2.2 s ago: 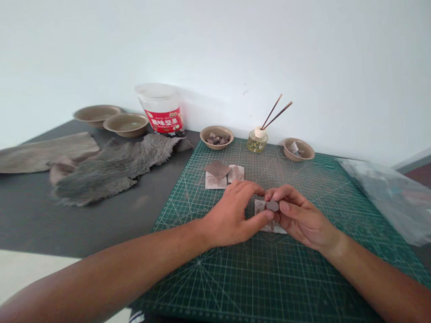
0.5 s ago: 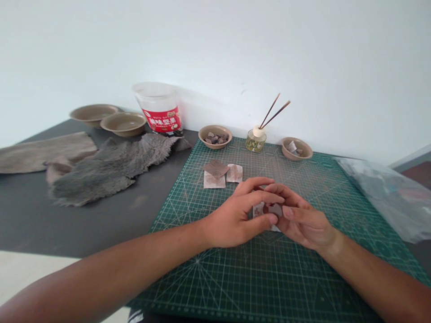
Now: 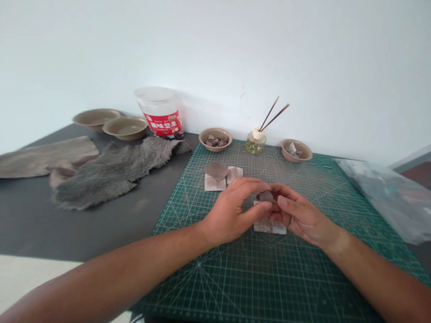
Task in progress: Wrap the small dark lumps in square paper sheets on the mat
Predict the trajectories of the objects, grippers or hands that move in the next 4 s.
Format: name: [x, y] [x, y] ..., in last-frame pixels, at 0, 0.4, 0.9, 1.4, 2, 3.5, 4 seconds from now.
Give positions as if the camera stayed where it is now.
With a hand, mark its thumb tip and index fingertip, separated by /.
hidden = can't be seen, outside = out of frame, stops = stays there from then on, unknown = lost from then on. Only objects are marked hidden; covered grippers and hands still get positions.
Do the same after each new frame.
small dark lump: [267, 197] [254, 186] [255, 190] [253, 187] [253, 184] [247, 175] [246, 174]
pair of thin wooden sticks: [272, 118] [272, 118] [264, 116] [263, 115] [263, 115] [304, 168] [299, 199]
left hand: [268, 206]/[270, 191] [258, 193]/[258, 181] [259, 196]/[261, 187] [257, 194]/[259, 184] [257, 191]/[257, 182] [251, 184]/[247, 175] [249, 182]/[245, 174]

